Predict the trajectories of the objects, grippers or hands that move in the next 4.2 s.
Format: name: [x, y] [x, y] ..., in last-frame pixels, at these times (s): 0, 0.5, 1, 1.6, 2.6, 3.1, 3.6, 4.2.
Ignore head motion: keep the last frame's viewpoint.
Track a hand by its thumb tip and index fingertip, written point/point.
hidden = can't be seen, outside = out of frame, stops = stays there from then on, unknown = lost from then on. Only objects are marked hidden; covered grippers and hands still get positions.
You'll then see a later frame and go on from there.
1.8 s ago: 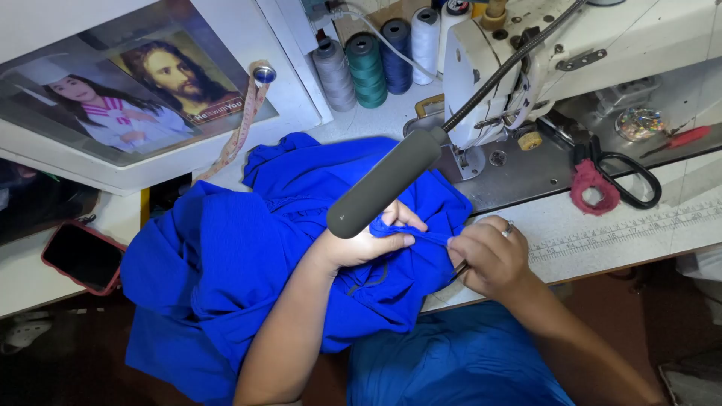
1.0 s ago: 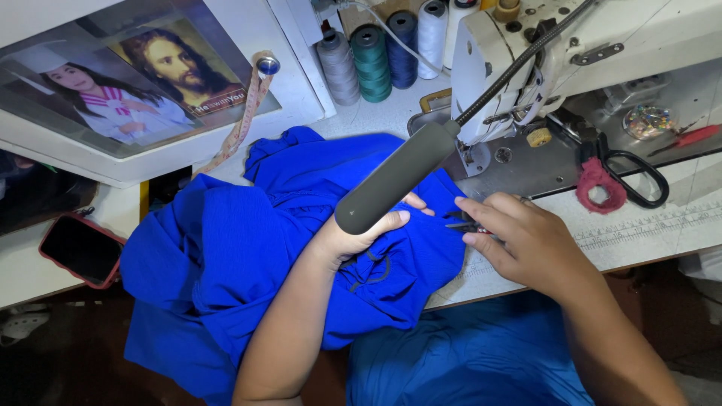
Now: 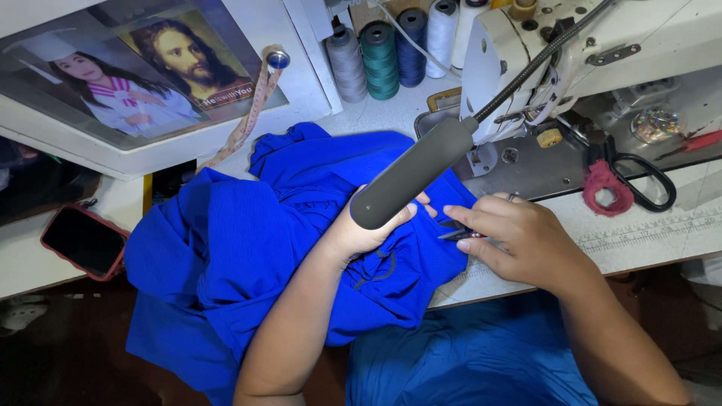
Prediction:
red-handled thread snips: [465, 232] [467, 239] [467, 237] [504, 235] [506, 226] [505, 226] [496, 227] [494, 224]
left hand: [422, 208]/[432, 196] [422, 222]/[421, 211] [428, 215]/[426, 201] [434, 206]/[454, 199] [446, 216]/[462, 172] [451, 211]/[462, 188] [453, 214]/[465, 190] [458, 219]/[471, 194]
right hand: [460, 239]/[448, 212] [456, 251]/[445, 224] [458, 250]/[450, 223] [478, 244]/[485, 239] [500, 234]/[494, 215] [502, 235]/[498, 217] [490, 236]/[486, 215] [484, 223]/[479, 218]

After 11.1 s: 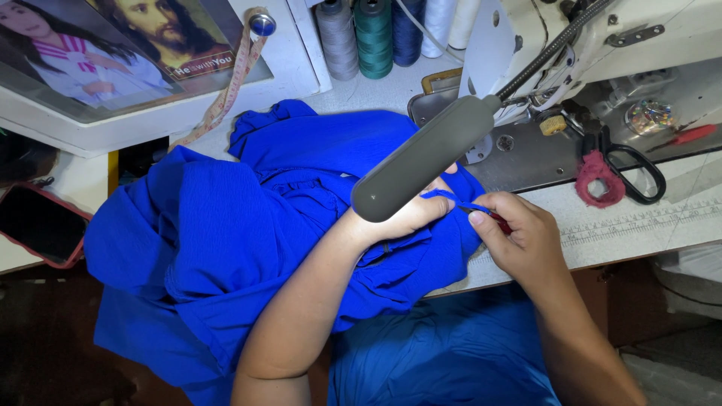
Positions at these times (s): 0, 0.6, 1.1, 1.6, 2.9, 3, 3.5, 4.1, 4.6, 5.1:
red-handled thread snips: [485, 213] [484, 212] [486, 211] [489, 209] [475, 208] stops
left hand: [456, 200]/[454, 203] [456, 201]/[454, 206] [455, 214]/[440, 187] [424, 194]/[437, 173] [445, 191]/[445, 169] [446, 190]/[446, 164] [445, 190]/[447, 156] [444, 191]/[444, 162] [444, 194]/[441, 178] [443, 191]/[441, 177]
right hand: [472, 209]/[471, 204] [471, 208]/[471, 202] [473, 206]/[472, 203] [476, 202]/[473, 198] [465, 209]/[467, 197] [463, 207]/[466, 196] [461, 204]/[462, 194] stops

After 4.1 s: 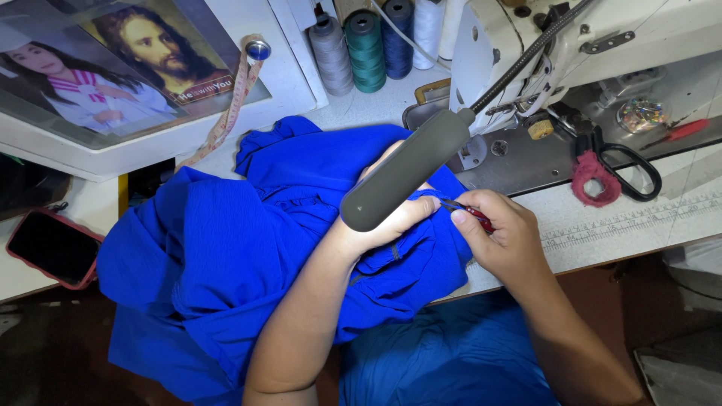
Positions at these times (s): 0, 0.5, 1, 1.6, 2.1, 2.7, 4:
left hand: [437, 199]/[436, 171] [437, 202]/[434, 186] [437, 199]/[434, 185] [440, 200]/[440, 195] [432, 200]/[436, 179] [435, 206]/[436, 204] [442, 203]/[444, 205]

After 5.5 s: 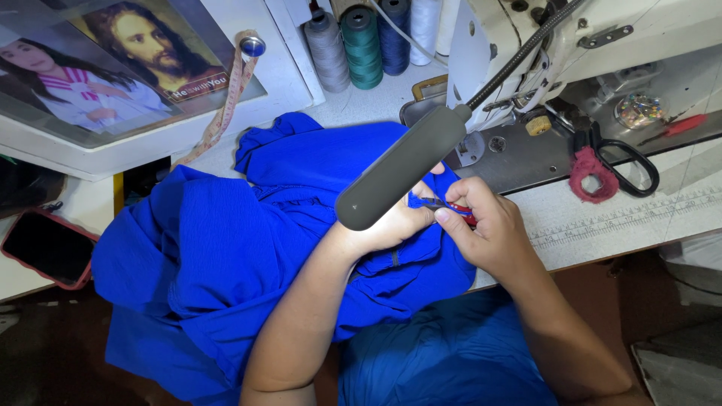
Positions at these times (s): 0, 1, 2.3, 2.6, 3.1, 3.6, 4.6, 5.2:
royal blue garment: [271, 235] [269, 237] [274, 257] [274, 263] [272, 254] stops
red-handled thread snips: [450, 206] [447, 210] [537, 316] [497, 234] [468, 221] [446, 216] [440, 211] [455, 215]
left hand: [367, 254]/[368, 240] [420, 218]/[419, 189] [415, 201]/[428, 185] [429, 208]/[433, 181] [419, 216]/[418, 194] [421, 219]/[417, 201] [428, 222]/[423, 204] [422, 212]/[424, 184]
right hand: [442, 212]/[451, 201] [438, 214]/[447, 204] [519, 329]/[506, 302] [469, 250]/[479, 219] [444, 231]/[452, 201] [436, 224]/[435, 201] [432, 214]/[429, 204] [447, 219]/[448, 202]

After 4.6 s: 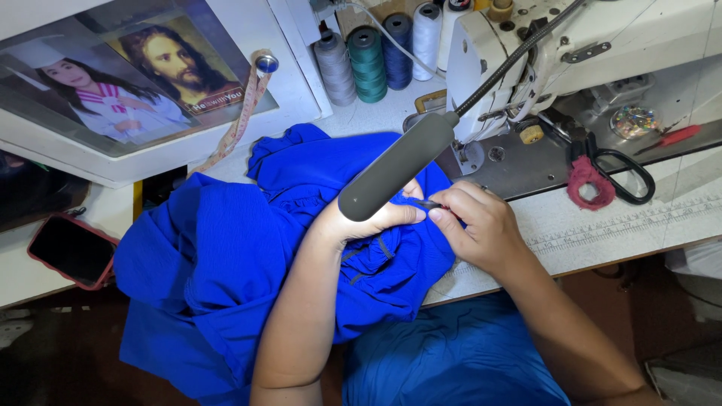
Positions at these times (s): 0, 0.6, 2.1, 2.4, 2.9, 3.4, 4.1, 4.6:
royal blue garment: [279, 242] [279, 242] [264, 246] [266, 246] [267, 239] stops
red-handled thread snips: [440, 206] [454, 209] [468, 213] [462, 225] [465, 207] [452, 213] [449, 210] [443, 210]
left hand: [429, 218]/[425, 201] [423, 206]/[424, 179] [380, 191]/[370, 186] [394, 202]/[387, 170] [407, 209]/[392, 200] stops
right hand: [432, 209]/[430, 200] [447, 213]/[447, 197] [447, 219]/[451, 198] [456, 217]/[451, 205] [456, 214]/[454, 188] [447, 218]/[446, 196] [443, 215]/[440, 193] [436, 216]/[435, 196]

